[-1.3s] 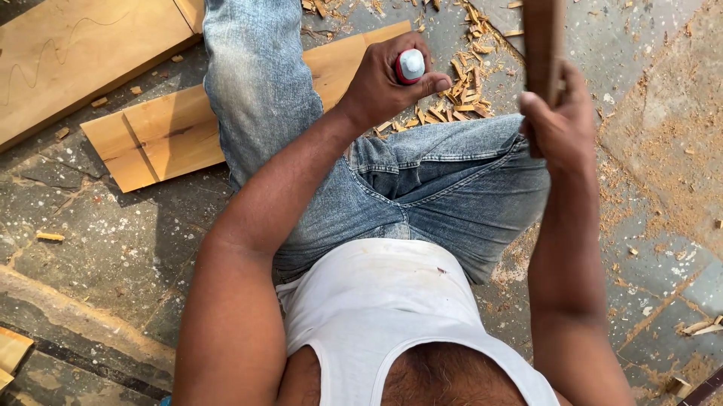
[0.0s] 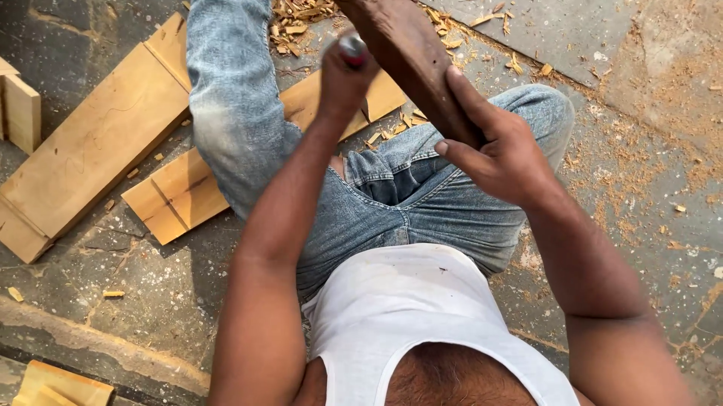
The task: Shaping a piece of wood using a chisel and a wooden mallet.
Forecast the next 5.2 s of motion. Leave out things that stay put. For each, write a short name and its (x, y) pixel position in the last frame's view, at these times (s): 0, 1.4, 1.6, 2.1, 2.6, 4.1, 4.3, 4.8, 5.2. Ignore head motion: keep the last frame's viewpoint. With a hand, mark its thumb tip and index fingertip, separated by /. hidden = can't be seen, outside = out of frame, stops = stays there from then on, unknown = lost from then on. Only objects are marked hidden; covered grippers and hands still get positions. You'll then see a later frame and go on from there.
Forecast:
chisel with red and blue handle: (352, 51) (360, 34) (354, 33) (356, 32) (355, 35) (341, 33) (337, 31) (311, 17) (360, 44)
dark wooden mallet: (409, 56) (519, 57) (520, 59) (519, 54) (519, 62) (391, 35) (483, 32) (422, 41) (454, 55)
left hand: (391, 73)/(384, 74) (396, 47)/(375, 35) (391, 43)/(375, 31) (392, 42)/(376, 31) (390, 42)/(376, 33) (375, 39)/(359, 29) (375, 40)/(353, 43) (355, 17)/(344, 20) (399, 46)/(372, 50)
right hand: (438, 151)/(452, 71) (492, 135)/(526, 83) (493, 137)/(529, 81) (493, 139)/(524, 87) (492, 147)/(527, 90) (412, 105)/(412, 20) (432, 100)/(448, 12) (433, 122)/(456, 39) (454, 130)/(487, 53)

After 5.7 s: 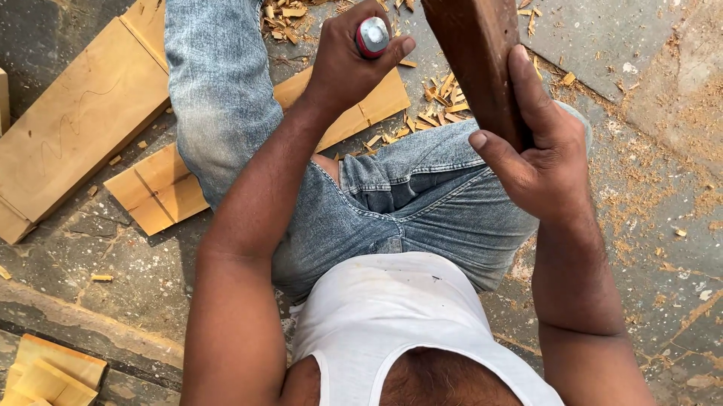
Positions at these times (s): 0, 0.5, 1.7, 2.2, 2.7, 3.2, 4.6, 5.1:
chisel with red and blue handle: (373, 37) (364, 28) (353, 45) (351, 79) (377, 45) (374, 41) hidden (333, 46)
dark wooden mallet: (480, 59) (481, 65) (397, 24) (396, 47) (474, 66) (479, 71) (342, 37) (473, 74)
left hand: (413, 45)/(385, 42) (408, 42)/(380, 41) (385, 52)/(375, 43) (367, 37)/(363, 30) (416, 50)/(392, 52) (414, 50)/(389, 51) (383, 63)/(375, 47) (376, 34)/(360, 47)
right hand: (474, 134)/(518, 59) (474, 140)/(522, 64) (438, 128)/(438, 41) (432, 159)/(446, 80) (472, 154)/(515, 79) (473, 157)/(516, 80) (429, 154)/(417, 85) (461, 148)/(487, 89)

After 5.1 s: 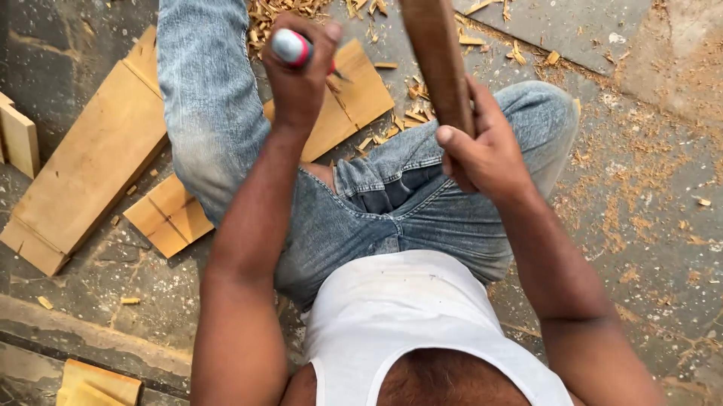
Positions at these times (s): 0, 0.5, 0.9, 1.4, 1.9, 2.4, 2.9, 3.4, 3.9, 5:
chisel with red and blue handle: (300, 53) (338, 63) (338, 65) (340, 75) (342, 77) (344, 78) (349, 84) (353, 94) (355, 106) (399, 121)
dark wooden mallet: (438, 62) (477, 75) (489, 79) (438, 69) (325, 57) (421, 67) (445, 78) (447, 76) (354, 65) (451, 18)
left hand: (340, 36)/(326, 51) (379, 62)/(353, 70) (378, 66)/(356, 72) (370, 73)/(356, 74) (364, 80)/(360, 71) (378, 73)/(357, 81) (385, 83)/(366, 89) (388, 91)/(365, 100) (381, 104)/(378, 100) (404, 185)/(411, 157)
right hand: (435, 137)/(456, 75) (471, 141)/(496, 71) (479, 149)/(507, 76) (443, 145)/(494, 24) (402, 150)/(388, 79) (438, 163)/(460, 78) (448, 163)/(480, 82) (454, 170)/(492, 82) (421, 167)/(414, 88) (399, 119)/(378, 120)

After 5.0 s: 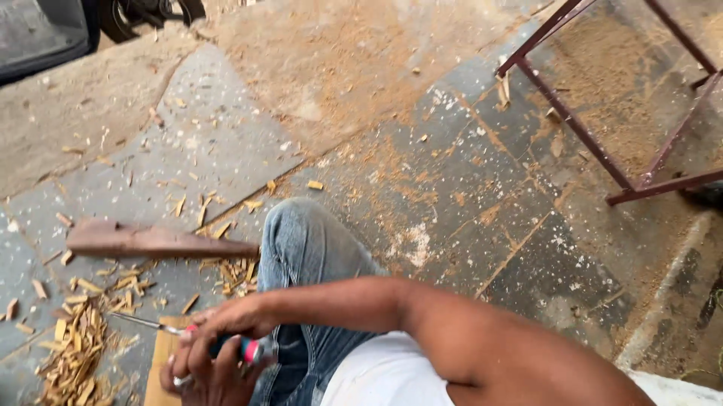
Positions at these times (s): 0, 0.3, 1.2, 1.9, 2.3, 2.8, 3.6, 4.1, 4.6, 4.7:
chisel with red and blue handle: (194, 335) (217, 315) (195, 312) (221, 332) (230, 333) (217, 352) (209, 347) (214, 332) (198, 351) (212, 352)
light wooden plank with notched ends: (164, 372) (197, 356) (160, 382) outside outside outside outside outside stops
left hand: (251, 354)/(221, 345) (230, 371)/(176, 374) (200, 402)/(149, 401) (171, 393)/(100, 391) (164, 396)/(100, 390) (166, 396)/(100, 389) (158, 398)/(101, 389) stops
right hand: (192, 335)/(189, 347) (234, 329)/(217, 308) (204, 338)/(198, 308) (259, 332)/(237, 317) (266, 332)/(247, 320) (252, 358)/(231, 343) (240, 353)/(222, 340) (249, 334)/(229, 322) (241, 355)/(222, 342) (234, 354)/(216, 342)

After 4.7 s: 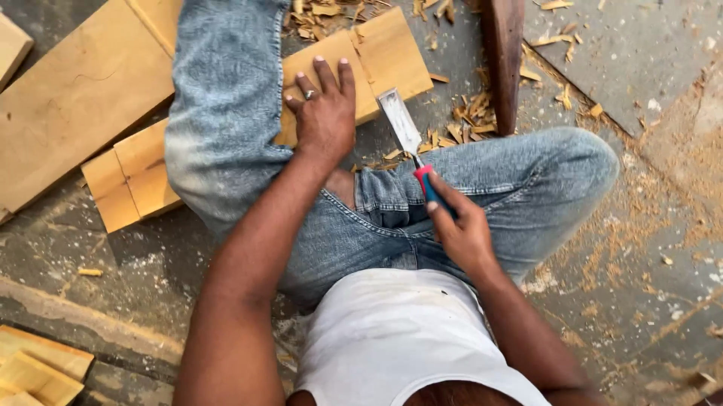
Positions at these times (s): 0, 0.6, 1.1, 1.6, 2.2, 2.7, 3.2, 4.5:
chisel with red and blue handle: (418, 162) (405, 128) (403, 103) (443, 54) (419, 39) (439, 61) (407, 79) (405, 22)
light wooden plank with notched ends: (287, 117) (283, 113) (291, 119) (308, 116) (306, 117) (329, 75) (152, 176) (152, 176)
left hand: (340, 113)/(340, 53) (336, 113)/(338, 53) (343, 116)/(343, 55) (377, 134)/(344, 77) (307, 86)/(278, 47) (305, 82)/(286, 52) (379, 159)/(395, 138) (466, 55)/(429, 36)
right hand: (426, 190)/(427, 161) (419, 172)/(420, 142) (410, 145)/(411, 115) (416, 109)/(436, 90) (393, 101)/(423, 71) (417, 126)/(437, 90) (400, 128)/(387, 100) (616, 78)/(571, 69)

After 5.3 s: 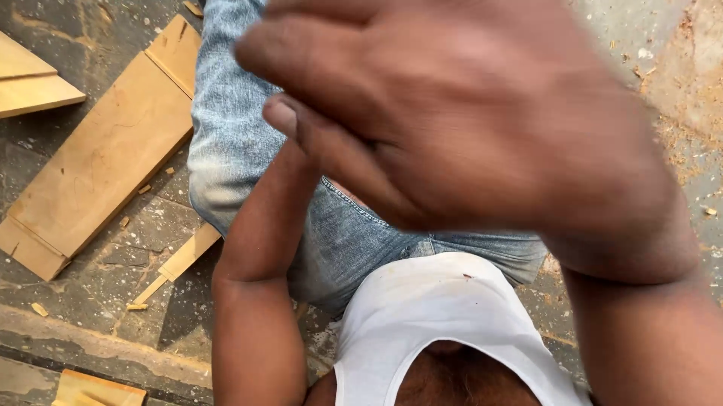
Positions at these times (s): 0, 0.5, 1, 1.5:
light wooden plank with notched ends: (194, 248) (194, 248) (194, 248) (218, 256)
left hand: (446, 70)/(426, 56) (387, 94)/(377, 84) (428, 49)/(416, 34) (361, 37)/(362, 8)
right hand: (291, 96)/(292, 70) (298, 81)/(310, 70) (319, 82)/(323, 67) (401, 102)/(417, 67)

